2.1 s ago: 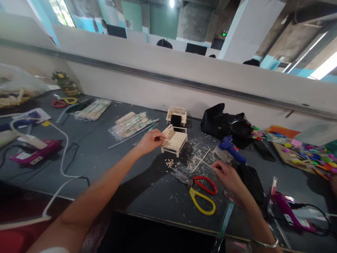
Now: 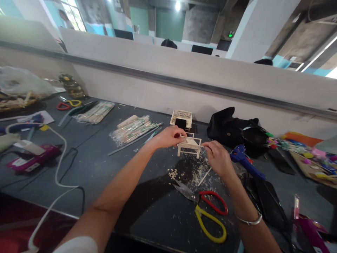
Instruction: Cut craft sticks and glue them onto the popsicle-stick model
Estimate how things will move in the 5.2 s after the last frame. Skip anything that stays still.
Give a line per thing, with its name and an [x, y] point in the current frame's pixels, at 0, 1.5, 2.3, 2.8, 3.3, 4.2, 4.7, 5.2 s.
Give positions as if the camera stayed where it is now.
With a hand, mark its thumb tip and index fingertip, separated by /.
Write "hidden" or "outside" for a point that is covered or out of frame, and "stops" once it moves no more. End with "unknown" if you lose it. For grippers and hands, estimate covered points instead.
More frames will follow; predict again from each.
popsicle-stick bench model: [190, 145] [189, 146] [179, 144] [179, 145] [180, 145] [182, 148] stops
thin wooden craft stick: [195, 145] [195, 146] [191, 158] [188, 155] [187, 150] stops
left hand: [183, 139]/[185, 140] [183, 139]/[185, 141] [171, 147]/[172, 149] [169, 151]/[172, 151] [172, 145]/[173, 148] [178, 145]/[175, 146] stops
right hand: [206, 146]/[200, 148] [205, 145]/[198, 147] [200, 158]/[197, 160] [195, 156]/[192, 159] [197, 150]/[193, 152] [198, 146]/[192, 148] stops

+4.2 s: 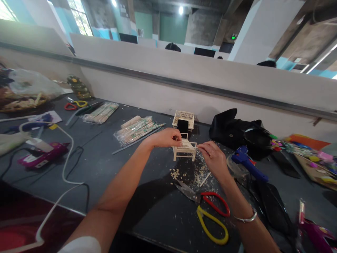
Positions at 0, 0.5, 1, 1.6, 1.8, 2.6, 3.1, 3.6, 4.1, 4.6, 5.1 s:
popsicle-stick bench model: [185, 148] [184, 148] [184, 147] [184, 147] [184, 147] [181, 145] stops
scissors with red and yellow handles: [201, 204] [201, 204] [201, 204] [201, 204] [201, 204] [201, 204] [201, 204] [201, 204] [207, 201] [203, 183] [201, 185]
thin wooden craft stick: [190, 148] [189, 148] [189, 148] [189, 148] [190, 148] [190, 160] [195, 172] [189, 167] [183, 159] [185, 160] [189, 168]
left hand: [180, 145]/[177, 146] [179, 146]/[177, 147] [179, 147]/[176, 146] [179, 146]/[176, 145] [179, 145]/[176, 145] [181, 150]/[181, 149] [192, 177]/[190, 179] [191, 168]/[190, 172] [186, 160]/[185, 163] [190, 161]/[188, 163] [196, 170]/[190, 173]
right hand: [200, 147]/[194, 149] [199, 147]/[193, 149] [198, 147]/[193, 149] [198, 147]/[194, 148] [198, 148]/[194, 149] [199, 160]/[196, 164] [199, 174]/[195, 178] [213, 213]/[206, 194] [212, 210]/[203, 193] [196, 181]/[197, 171] [195, 184]/[193, 173]

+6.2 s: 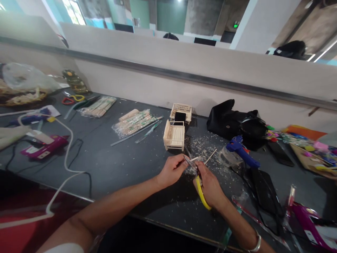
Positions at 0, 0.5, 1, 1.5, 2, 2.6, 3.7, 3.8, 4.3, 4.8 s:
scissors with red and yellow handles: [197, 175] [197, 175] [196, 176] [197, 177] [196, 176] [196, 173] [196, 185] stops
thin wooden craft stick: [187, 162] [188, 162] [188, 163] [188, 165] [188, 164] [187, 161] [193, 170] [193, 170] [165, 133] hidden
left hand: [191, 161]/[190, 166] [191, 161]/[190, 167] [193, 162]/[190, 169] [194, 163]/[188, 170] [194, 164]/[188, 171] [192, 160]/[188, 166] [187, 172]/[187, 176] [185, 172]/[187, 175] [163, 138]/[166, 139] [161, 156]/[162, 156]
right hand: [197, 179]/[189, 163] [198, 179]/[191, 164] [198, 180]/[190, 166] [197, 182]/[190, 165] [197, 181]/[190, 163] [199, 180]/[189, 162] [197, 171]/[192, 174] [197, 171]/[193, 176] [205, 165]/[198, 164] [200, 166]/[192, 162]

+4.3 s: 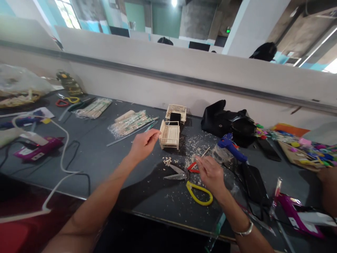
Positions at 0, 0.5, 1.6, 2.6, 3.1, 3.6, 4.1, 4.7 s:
scissors with red and yellow handles: [190, 181] [190, 181] [190, 181] [198, 161] [190, 172] stops
thin wooden craft stick: [160, 133] hidden [149, 154] stops
short wooden stick piece: [196, 160] [191, 158] [177, 154] [172, 145] [176, 154] [179, 157] [177, 158] [177, 161]
left hand: [158, 137]/[161, 138] [157, 155]/[158, 155] [178, 152]/[176, 155] [173, 147]/[170, 146] [179, 155]/[177, 156] [182, 158]/[180, 161] [181, 161]/[179, 162] [181, 162]/[182, 166]
right hand: [198, 162]/[192, 161] [193, 163]/[187, 160] [194, 186]/[187, 169] [194, 166]/[192, 155] [185, 171]/[185, 163] [185, 172]/[183, 164] stops

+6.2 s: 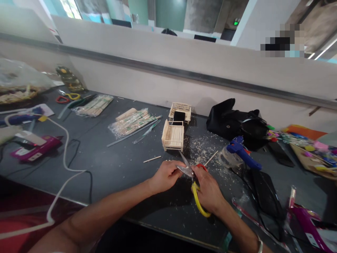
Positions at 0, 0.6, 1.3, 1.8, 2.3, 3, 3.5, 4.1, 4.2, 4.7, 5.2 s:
scissors with red and yellow handles: [194, 181] [194, 180] [195, 181] [194, 181] [194, 180] [195, 179] [196, 180] [192, 184] [194, 182] [203, 167] [202, 165]
short wooden stick piece: [184, 169] [183, 168] [183, 167] [183, 169] [184, 168] [184, 166] [185, 163] [181, 163] [182, 161] [190, 157] [195, 153]
left hand: [184, 169]/[187, 173] [184, 169]/[187, 171] [185, 168]/[188, 171] [187, 169]/[187, 174] [186, 168]/[188, 171] [186, 168]/[190, 170] [191, 168]/[192, 162] [190, 164]/[188, 164] [189, 162]/[189, 161] [190, 154]/[190, 154] [198, 155]/[198, 152]
right hand: [196, 188]/[186, 170] [196, 187]/[187, 169] [195, 188]/[187, 171] [195, 189]/[186, 170] [195, 187]/[187, 167] [196, 187]/[188, 170] [198, 189]/[187, 172] [194, 194]/[184, 181] [196, 189]/[186, 176] [204, 174]/[199, 158] [203, 171]/[198, 157]

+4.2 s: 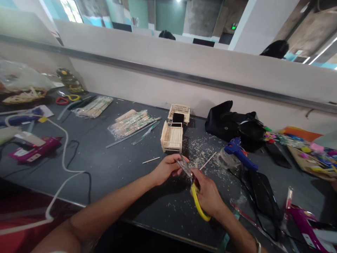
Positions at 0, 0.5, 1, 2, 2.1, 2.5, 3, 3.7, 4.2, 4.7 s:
scissors with red and yellow handles: [193, 183] [202, 169] [201, 166] [196, 175] [195, 175] [195, 177] stops
short wooden stick piece: [181, 162] [188, 158] [194, 155] [180, 156] [180, 157] [182, 160] [184, 161] stops
left hand: [188, 163]/[187, 162] [189, 156]/[189, 155] [197, 156]/[197, 153] [186, 157]/[182, 149] [186, 159]/[182, 151] [188, 161]/[184, 154] [192, 165]/[188, 163] [190, 166]/[188, 166] [190, 167]/[188, 167] [190, 166]/[188, 170]
right hand: [195, 190]/[185, 177] [202, 175]/[198, 159] [202, 172]/[197, 159] [198, 179]/[190, 162] [197, 180]/[190, 163] [197, 182]/[188, 165] [197, 181]/[189, 165] [196, 183]/[188, 165] [195, 184]/[187, 165] [195, 186]/[186, 167]

